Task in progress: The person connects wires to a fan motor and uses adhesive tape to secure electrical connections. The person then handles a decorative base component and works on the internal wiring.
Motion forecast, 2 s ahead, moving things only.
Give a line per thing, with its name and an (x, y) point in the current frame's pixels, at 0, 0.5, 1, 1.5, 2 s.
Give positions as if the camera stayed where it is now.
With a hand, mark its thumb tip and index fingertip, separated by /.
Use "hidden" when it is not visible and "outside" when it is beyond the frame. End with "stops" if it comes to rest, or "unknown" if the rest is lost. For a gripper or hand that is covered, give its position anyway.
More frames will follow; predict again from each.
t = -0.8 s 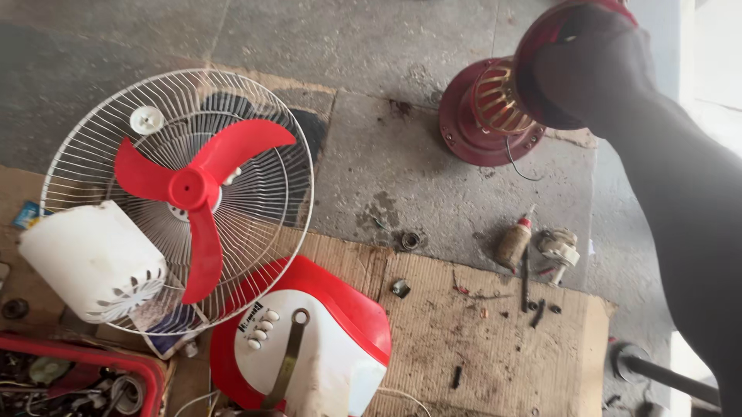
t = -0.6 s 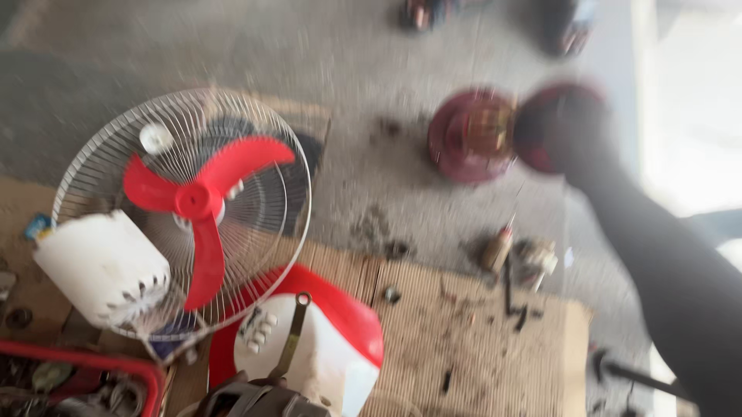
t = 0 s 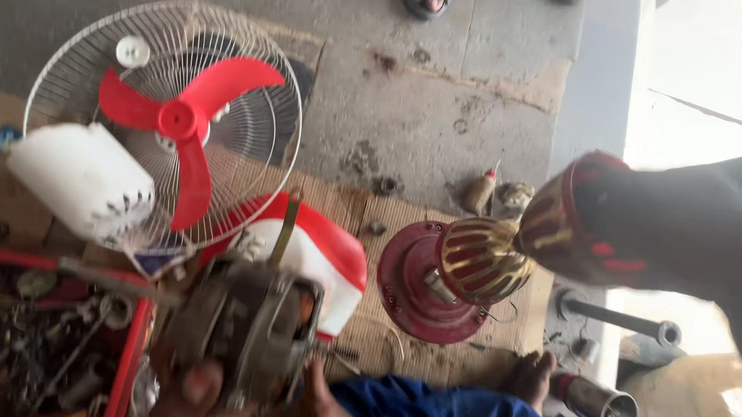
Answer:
red and gold decorative base: (499, 255) (461, 354) (457, 376) (452, 352) (453, 305)
grey metal fan motor: (246, 334) (257, 306) (225, 311) (179, 293) (179, 293)
left hand: (208, 323)/(230, 287) (203, 346)/(229, 290) (170, 408)/(186, 320) outside/(393, 415) outside/(390, 404)
right hand: (527, 164)/(526, 137) (501, 355)/(473, 325) (496, 389)/(489, 363) (488, 302)/(477, 265) (528, 339)/(519, 327)

